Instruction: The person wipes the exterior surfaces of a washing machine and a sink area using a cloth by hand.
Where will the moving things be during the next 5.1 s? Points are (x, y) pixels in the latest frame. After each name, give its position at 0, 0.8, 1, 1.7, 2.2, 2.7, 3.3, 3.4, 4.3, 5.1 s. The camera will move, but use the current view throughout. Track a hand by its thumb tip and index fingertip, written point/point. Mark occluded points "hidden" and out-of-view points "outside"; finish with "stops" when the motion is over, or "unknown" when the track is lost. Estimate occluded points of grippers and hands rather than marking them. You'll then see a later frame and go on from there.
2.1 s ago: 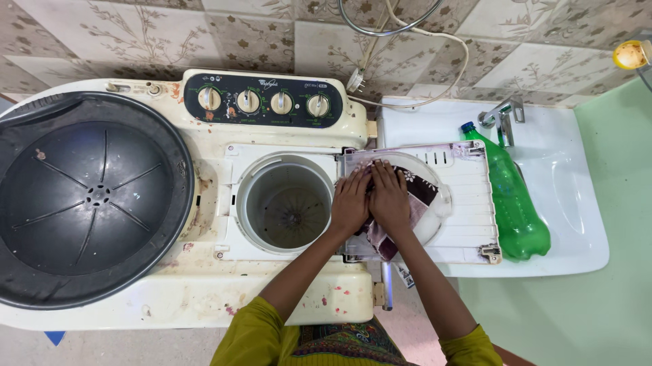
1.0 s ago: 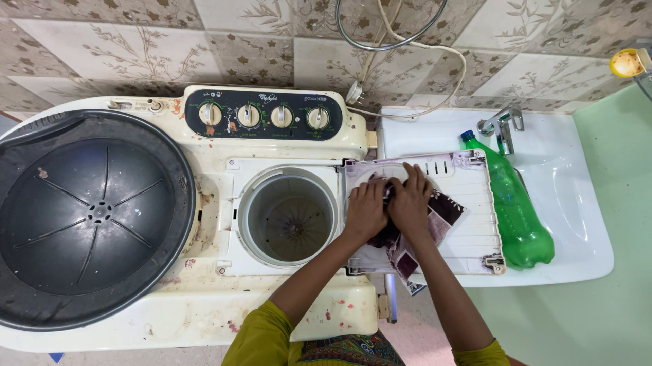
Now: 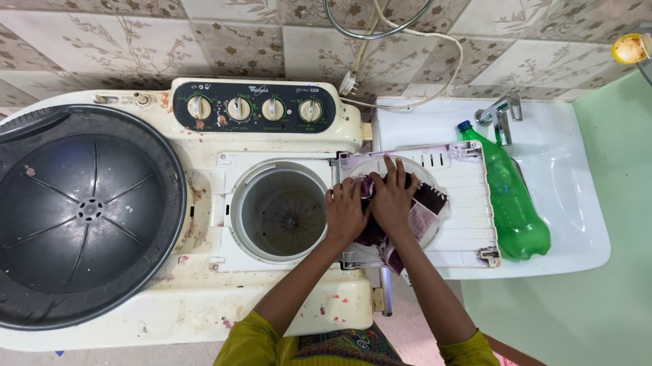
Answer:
maroon and pink patterned cloth: (397, 218) (396, 220) (405, 219) (387, 233) (405, 233) (400, 224) (400, 224) (398, 223) (395, 218) (393, 216)
left hand: (370, 203)/(358, 180) (361, 205)/(358, 179) (377, 199)/(376, 177) (352, 225)/(348, 201) (386, 218)/(383, 191) (381, 204)/(367, 182) (378, 208)/(369, 184) (379, 205)/(370, 182) (374, 197)/(373, 175) (371, 198)/(365, 174)
right hand: (376, 190)/(373, 176) (378, 195)/(371, 180) (393, 189)/(390, 180) (364, 215)/(355, 193) (392, 214)/(394, 189) (386, 200)/(384, 182) (389, 201)/(383, 185) (389, 200)/(384, 184) (389, 186)/(386, 177) (379, 191)/(377, 177)

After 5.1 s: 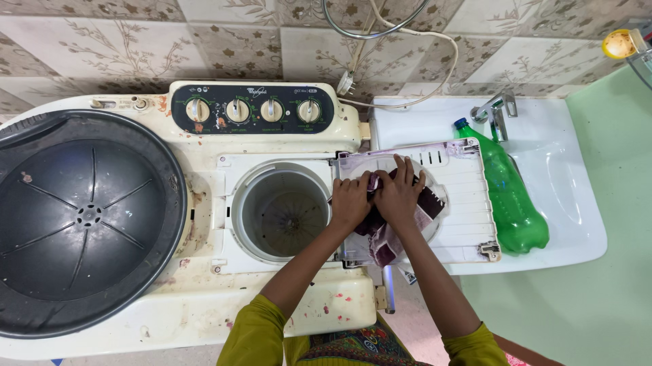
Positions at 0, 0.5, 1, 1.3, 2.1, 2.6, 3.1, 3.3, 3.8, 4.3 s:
maroon and pink patterned cloth: (395, 212) (409, 213) (390, 216) (393, 235) (407, 238) (373, 217) (391, 233) (404, 231) (419, 218) (417, 224)
left hand: (373, 195)/(367, 171) (386, 193)/(389, 177) (367, 198)/(364, 175) (371, 227)/(363, 200) (399, 229)/(396, 199) (356, 201)/(351, 170) (377, 222)/(367, 192) (393, 216)/(387, 192) (410, 196)/(410, 173) (410, 210)/(408, 182)
right hand: (381, 188)/(379, 174) (403, 189)/(402, 174) (378, 194)/(375, 175) (376, 224)/(371, 200) (409, 222)/(411, 197) (361, 199)/(358, 181) (385, 213)/(383, 193) (404, 212)/(402, 194) (421, 189)/(418, 171) (417, 193)/(412, 175)

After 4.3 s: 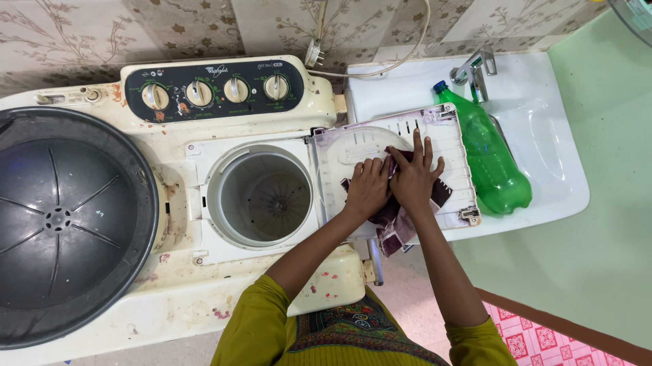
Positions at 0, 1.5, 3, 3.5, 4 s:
maroon and pink patterned cloth: (398, 199) (405, 200) (365, 207) (400, 232) (401, 235)
left hand: (390, 185)/(386, 157) (391, 174)/(399, 143) (340, 204)/(319, 182) (373, 235)/(369, 238) (367, 235)/(359, 228)
right hand: (397, 167)/(390, 150) (396, 175)/(406, 157) (345, 205)/(330, 184) (388, 236)/(380, 223) (376, 240)/(375, 223)

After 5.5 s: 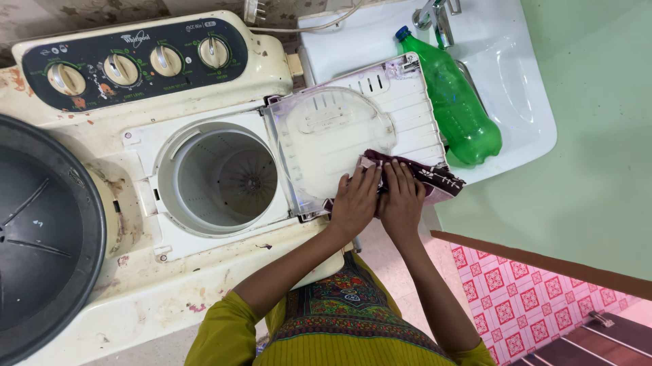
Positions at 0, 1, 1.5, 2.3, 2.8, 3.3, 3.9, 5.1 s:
maroon and pink patterned cloth: (400, 183) (399, 187) (401, 181) (394, 183) (390, 182) (391, 181) (398, 186) (333, 175)
left hand: (374, 193)/(376, 168) (383, 180)/(382, 139) (385, 171)/(389, 138) (380, 168)/(385, 124) (386, 160)/(391, 131) (385, 162)/(390, 134) (378, 174)/(379, 151) (289, 178)/(271, 153)
right hand: (389, 191)/(389, 163) (385, 178)/(388, 156) (387, 171)/(389, 150) (384, 164)/(392, 141) (390, 160)/(394, 144) (391, 158)/(397, 144) (384, 173)/(395, 153) (284, 184)/(280, 155)

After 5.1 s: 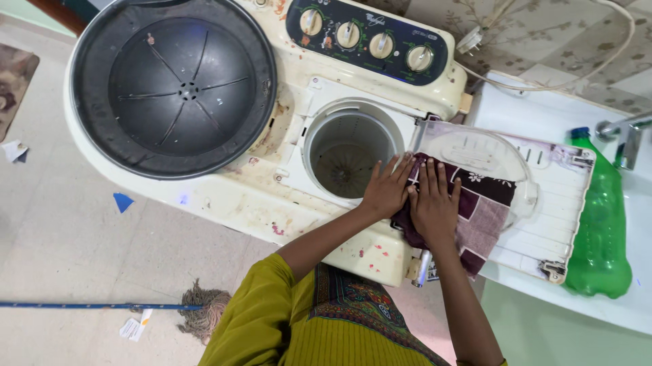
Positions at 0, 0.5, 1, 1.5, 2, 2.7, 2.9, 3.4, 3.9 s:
maroon and pink patterned cloth: (453, 208) (391, 221) (342, 247) (333, 218) (259, 198) (266, 205) (260, 201) (381, 236) (309, 185)
left hand: (410, 188)/(410, 160) (343, 227)/(340, 215) (348, 248)/(317, 225) (345, 222)/(336, 194) (270, 196)/(266, 172) (272, 219)/(277, 190) (270, 213)/(273, 185) (383, 251)/(397, 219) (315, 179)/(316, 144)
right hand: (410, 188)/(423, 165) (351, 232)/(347, 203) (371, 249)/(353, 225) (344, 215)/(343, 197) (273, 191)/(270, 171) (274, 215)/(281, 194) (271, 209)/(278, 189) (392, 241)/(401, 227) (307, 178)/(323, 159)

